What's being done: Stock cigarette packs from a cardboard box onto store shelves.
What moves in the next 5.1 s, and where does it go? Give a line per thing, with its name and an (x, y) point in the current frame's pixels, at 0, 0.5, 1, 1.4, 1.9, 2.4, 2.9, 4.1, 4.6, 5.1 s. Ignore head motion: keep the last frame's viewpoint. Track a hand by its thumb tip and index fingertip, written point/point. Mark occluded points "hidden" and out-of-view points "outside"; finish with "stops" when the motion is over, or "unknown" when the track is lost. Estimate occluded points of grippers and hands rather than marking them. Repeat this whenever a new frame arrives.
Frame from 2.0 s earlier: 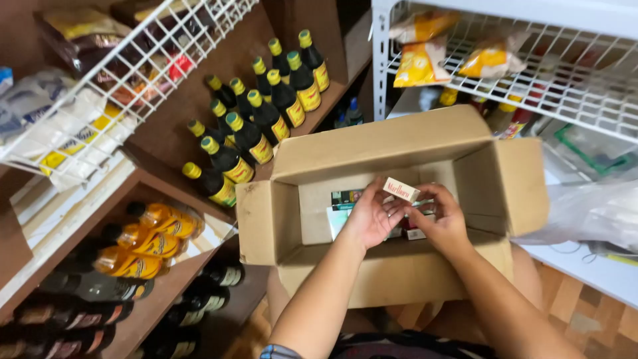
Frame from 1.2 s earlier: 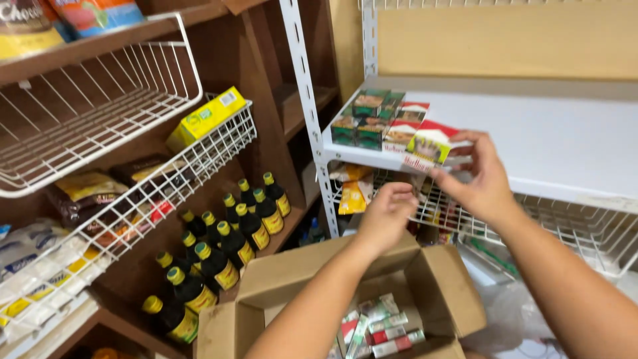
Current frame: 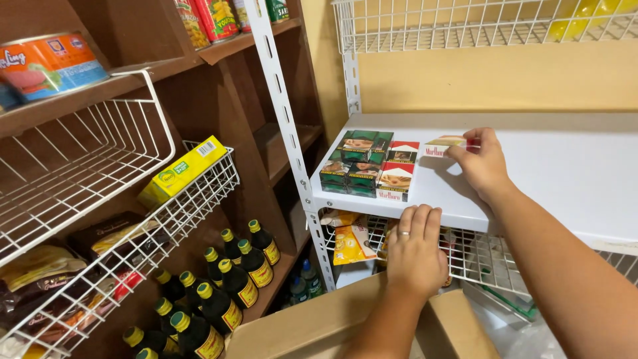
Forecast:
red Marlboro cigarette pack: (448, 146) (415, 149) (443, 151) (436, 158) (433, 159) (432, 160) (433, 160) stops
left hand: (440, 251)/(436, 209) (439, 250)/(436, 210) (441, 251)/(438, 212) (439, 248)/(438, 211) (440, 251)/(438, 211) (442, 253)/(439, 212) (442, 253)/(440, 212) (438, 258)/(441, 213) (444, 281)/(441, 222) outside
right hand: (450, 151)/(466, 135) (421, 160)/(431, 142) (446, 158)/(459, 129) (438, 174)/(453, 136) (437, 178)/(449, 140) (437, 179)/(449, 142) (438, 179)/(449, 141) (440, 161)/(460, 133) (450, 205)/(475, 159) outside

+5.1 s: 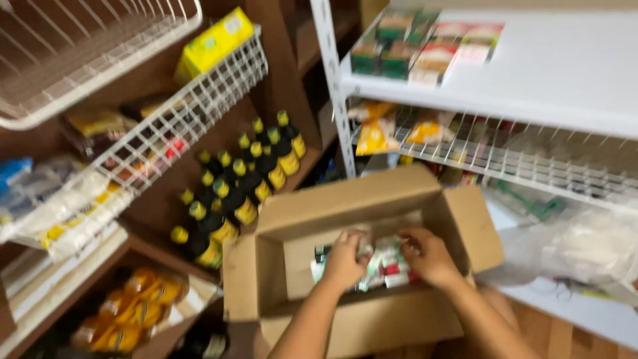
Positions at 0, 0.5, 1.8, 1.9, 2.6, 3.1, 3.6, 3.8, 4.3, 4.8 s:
red Marlboro cigarette pack: (402, 279) (402, 279) (396, 269) (397, 268) (397, 264) (393, 247) (400, 256) (398, 255) (395, 246) (407, 233)
left hand: (362, 258)/(362, 234) (356, 301)/(350, 272) (388, 288)/(383, 259) (388, 282)/(385, 257) (386, 252)/(384, 248) (389, 256)/(375, 242) (380, 249)/(398, 253) (379, 249)/(397, 255) (376, 239)/(391, 243) (387, 224)/(405, 224)
right hand: (404, 245)/(400, 232) (421, 267)/(418, 251) (393, 280)/(398, 258) (391, 279)/(398, 256) (397, 279)/(394, 247) (401, 269)/(406, 245) (406, 265)/(403, 248) (404, 264)/(402, 248) (403, 260)/(398, 237) (418, 250)/(412, 224)

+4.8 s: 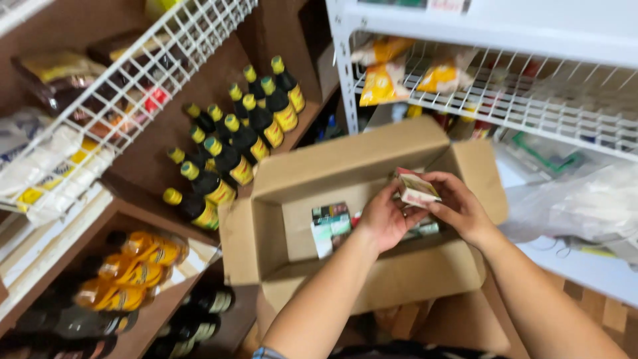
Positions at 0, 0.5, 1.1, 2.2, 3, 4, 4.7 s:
red Marlboro cigarette pack: (418, 188) (531, 20) (509, 11) outside outside outside outside
left hand: (396, 179)/(415, 179) (491, 112)/(480, 81) (503, 131)/(520, 77) (492, 119)/(508, 53) (489, 99)/(492, 66) (490, 91)/(491, 56) (471, 128)/(477, 94)
right hand: (430, 207)/(424, 178) (516, 66)/(566, 2) (519, 31)/(546, 19) (523, 37)/(537, 16) (529, 46)/(537, 27) (533, 45)/(535, 25) (515, 74)/(555, 11)

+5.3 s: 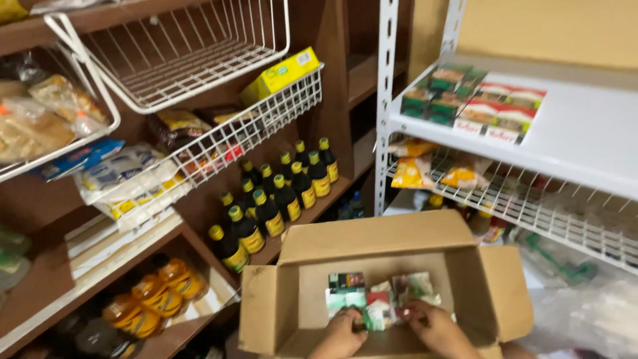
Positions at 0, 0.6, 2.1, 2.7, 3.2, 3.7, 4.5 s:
red Marlboro cigarette pack: (422, 315) (416, 320) (395, 312) (394, 312) (397, 314) (405, 308) (404, 314)
left hand: (365, 334)/(359, 318) (375, 348)/(365, 344) (380, 304)/(379, 296) (382, 311)/(386, 304) (375, 304)/(391, 311) (390, 308)/(395, 304) (387, 296)/(395, 300)
right hand: (409, 319)/(407, 308) (413, 337)/(415, 331) (402, 317)/(405, 300) (390, 336)/(402, 301) (403, 323)/(404, 307) (395, 328)/(412, 302) (406, 321)/(412, 302)

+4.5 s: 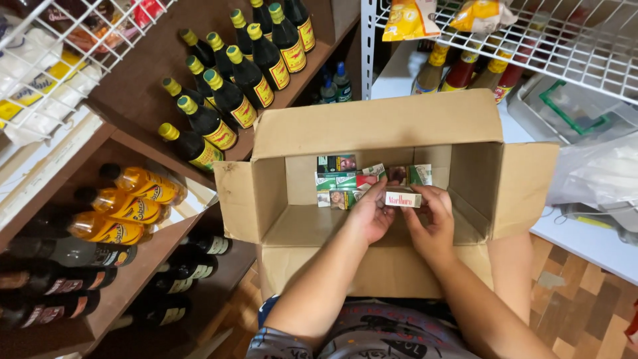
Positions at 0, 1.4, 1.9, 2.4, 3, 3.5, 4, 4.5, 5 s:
red Marlboro cigarette pack: (402, 197) hidden outside outside outside outside stops
left hand: (383, 179)/(392, 182) outside outside outside outside outside outside outside outside
right hand: (404, 207)/(413, 187) outside outside outside outside outside outside outside outside

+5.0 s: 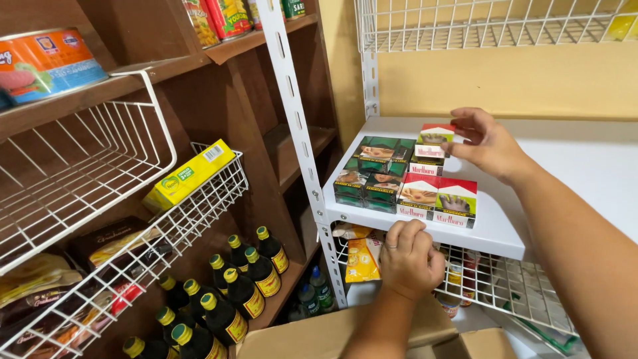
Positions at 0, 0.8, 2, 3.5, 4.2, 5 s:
right hand: (447, 148)/(452, 114) (443, 156)/(449, 122) (441, 157)/(446, 122) (442, 175)/(451, 124) (441, 164)/(454, 119) (453, 145)/(473, 108)

